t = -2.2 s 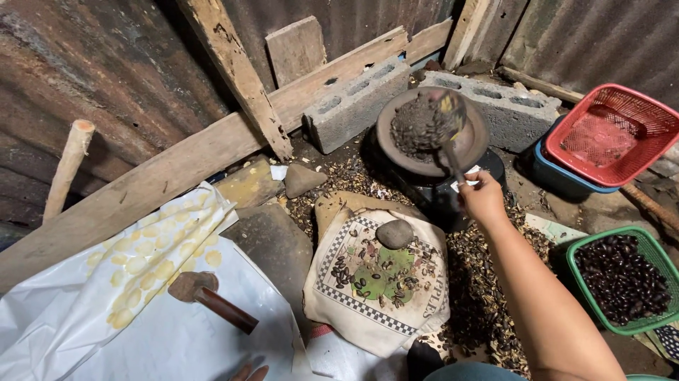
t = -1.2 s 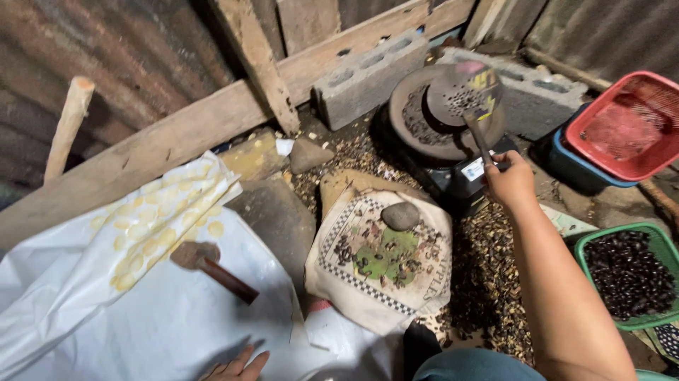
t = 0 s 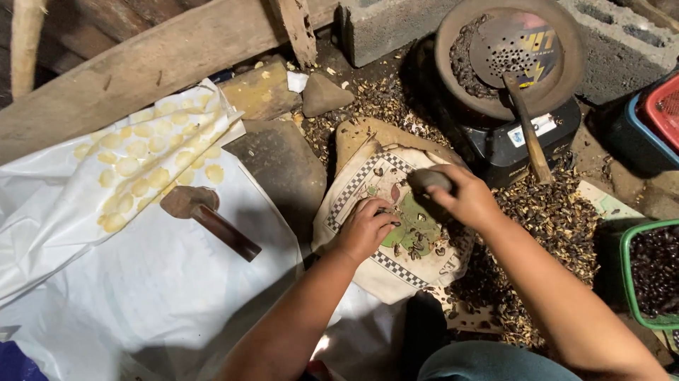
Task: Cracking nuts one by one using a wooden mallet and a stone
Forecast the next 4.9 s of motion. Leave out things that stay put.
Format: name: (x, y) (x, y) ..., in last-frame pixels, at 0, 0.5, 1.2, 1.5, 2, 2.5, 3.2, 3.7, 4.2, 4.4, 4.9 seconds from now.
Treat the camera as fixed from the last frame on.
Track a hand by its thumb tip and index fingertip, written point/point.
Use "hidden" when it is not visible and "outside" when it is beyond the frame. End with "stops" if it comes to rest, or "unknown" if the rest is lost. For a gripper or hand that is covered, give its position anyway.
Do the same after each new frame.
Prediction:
smooth rounded grey stone: (430, 182) (420, 230) (420, 217) (425, 214) (425, 223) (426, 209) (403, 218) (408, 217) (408, 218) (425, 209) (420, 198)
left hand: (392, 228)/(396, 221) (395, 224)/(399, 212) (398, 225)/(397, 210) (391, 221)/(395, 209) (403, 223)/(400, 214) (388, 218)/(389, 206) (386, 224)/(384, 206) (384, 221)/(383, 212) (383, 219)/(383, 213) (393, 223)/(391, 217) (384, 221)/(385, 209)
right hand: (433, 193)/(432, 168) (410, 244)/(406, 219) (418, 229)/(418, 200) (424, 224)/(428, 200) (429, 238)/(424, 216) (424, 219)/(429, 198) (403, 232)/(398, 205) (412, 232)/(404, 212) (408, 231)/(408, 213) (426, 225)/(430, 200) (416, 209)/(424, 182)

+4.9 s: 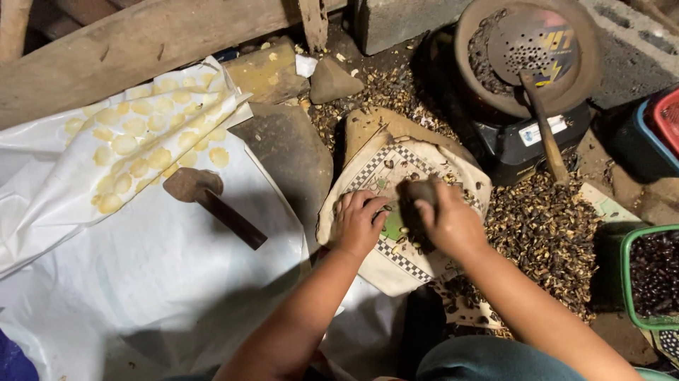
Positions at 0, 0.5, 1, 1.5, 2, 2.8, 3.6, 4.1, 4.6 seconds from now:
smooth rounded grey stone: (421, 194) (429, 197) (401, 216) (407, 220) (412, 212) (400, 212) (397, 215) (397, 223) (390, 212)
left hand: (385, 215)/(387, 203) (406, 219)/(395, 209) (382, 231)/(382, 215) (381, 221)/(382, 214) (380, 214)/(381, 201) (374, 214)/(375, 203) (372, 216)/(371, 206) (372, 213)/(372, 206) (380, 225)/(378, 200)
right hand: (420, 204)/(429, 177) (425, 205)/(439, 193) (403, 232)/(403, 205) (407, 232)/(402, 211) (412, 225)/(419, 201) (405, 227)/(405, 201) (398, 232)/(389, 205) (406, 241)/(389, 224) (397, 225)/(399, 202)

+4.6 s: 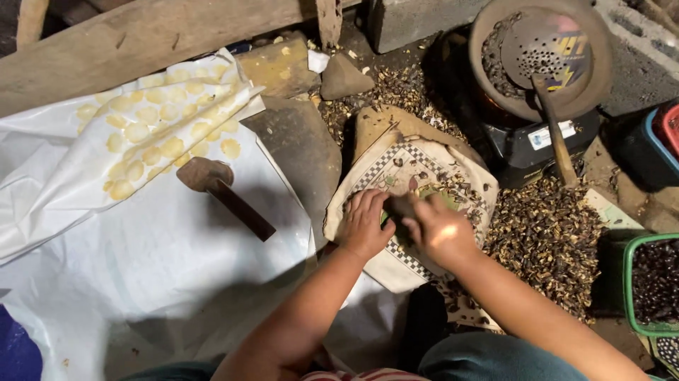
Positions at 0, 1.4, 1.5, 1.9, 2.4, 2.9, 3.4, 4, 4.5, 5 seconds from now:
smooth rounded grey stone: (401, 207) (471, 189) stops
left hand: (390, 220)/(389, 196) (376, 207)/(376, 209) (366, 210)/(362, 215) (374, 233)/(370, 232) (366, 236)/(359, 244) (367, 268)/(374, 257) (364, 215)/(360, 192) (356, 209)/(368, 202) (352, 222)/(362, 214) (400, 208)/(404, 206)
right hand: (408, 221)/(411, 198) (422, 203)/(423, 197) (428, 216)/(430, 212) (400, 226)/(402, 224) (429, 204)/(428, 203) (401, 190)/(405, 185) (374, 210)/(374, 211) (396, 195)/(389, 191) (385, 204)/(385, 204) (408, 207)/(409, 202)

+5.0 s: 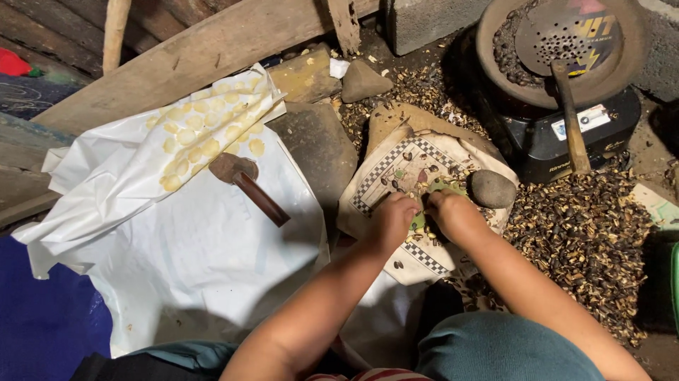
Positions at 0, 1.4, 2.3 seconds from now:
left hand: (416, 211)/(421, 209) (397, 226)/(402, 228) (402, 210)/(423, 209)
right hand: (430, 211)/(431, 206) (420, 229)/(419, 227) (437, 225)/(435, 221)

